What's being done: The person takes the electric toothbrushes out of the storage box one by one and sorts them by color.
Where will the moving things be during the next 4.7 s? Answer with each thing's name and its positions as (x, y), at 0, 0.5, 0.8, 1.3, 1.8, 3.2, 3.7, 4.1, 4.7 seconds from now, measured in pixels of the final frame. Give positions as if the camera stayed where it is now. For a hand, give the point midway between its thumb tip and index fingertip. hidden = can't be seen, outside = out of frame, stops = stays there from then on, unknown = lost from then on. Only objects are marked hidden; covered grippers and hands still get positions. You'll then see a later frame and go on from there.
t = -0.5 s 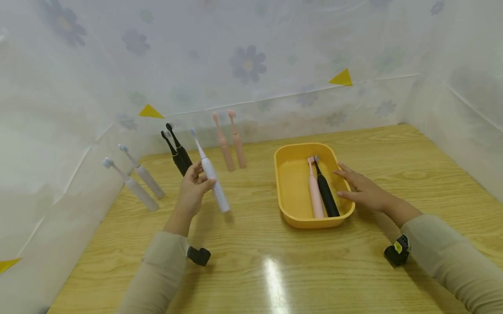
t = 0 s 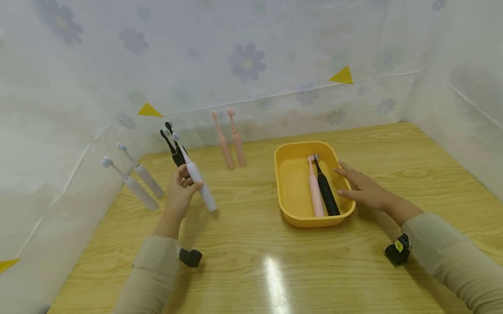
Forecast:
white electric toothbrush: (197, 179) (181, 182) (175, 183) (165, 184) (157, 181) (156, 179) stops
left hand: (197, 174) (182, 179) (176, 182) (166, 182) (159, 182) (155, 179) (155, 179) (154, 179) (157, 175)

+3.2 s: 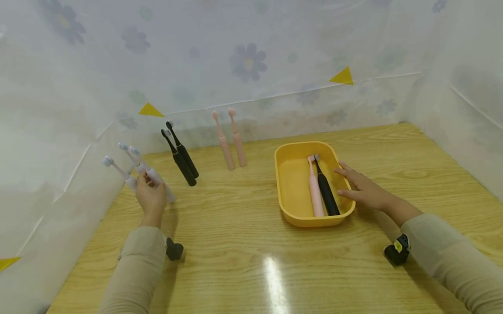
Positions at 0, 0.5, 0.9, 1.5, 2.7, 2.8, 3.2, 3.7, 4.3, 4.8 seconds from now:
left hand: (156, 178) (156, 178) (155, 178) (158, 175) (241, 167) (247, 167) (273, 170) (293, 175) (310, 177) (318, 182)

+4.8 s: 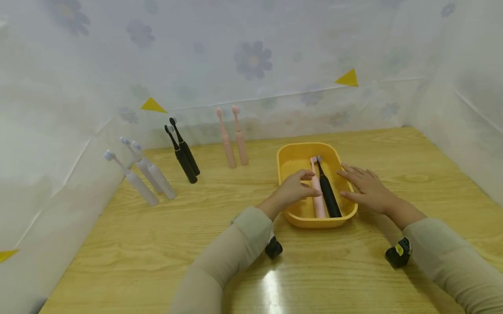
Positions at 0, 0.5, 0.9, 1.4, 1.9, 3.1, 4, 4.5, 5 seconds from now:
pink electric toothbrush: (317, 189) (317, 189) (318, 190) (315, 191) (311, 190) (307, 181) (295, 172) (280, 167) (268, 162)
left hand: (321, 183) (325, 188) (327, 194) (325, 196) (320, 196) (310, 171) (298, 165) (282, 162) (270, 162)

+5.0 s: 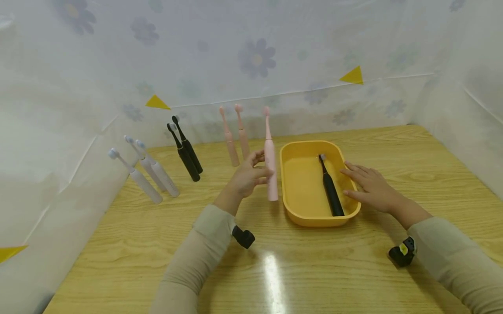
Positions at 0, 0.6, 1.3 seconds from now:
pink electric toothbrush: (270, 161) (257, 157) (245, 154)
left hand: (273, 160) (259, 159) (248, 159)

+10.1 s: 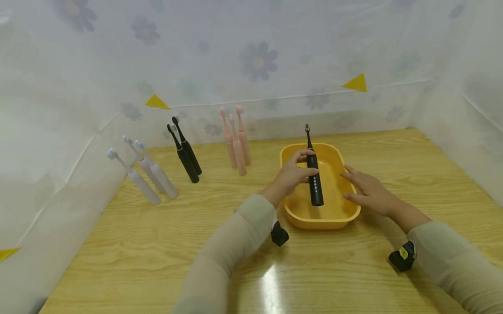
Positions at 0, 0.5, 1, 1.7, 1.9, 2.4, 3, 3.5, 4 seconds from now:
black electric toothbrush: (314, 172) (308, 169) (298, 169) (279, 168) (271, 167) (250, 167) (226, 165) (210, 164) (205, 162)
left hand: (320, 162) (311, 157) (300, 157) (280, 158) (271, 158) (251, 161) (229, 163) (213, 164) (208, 163)

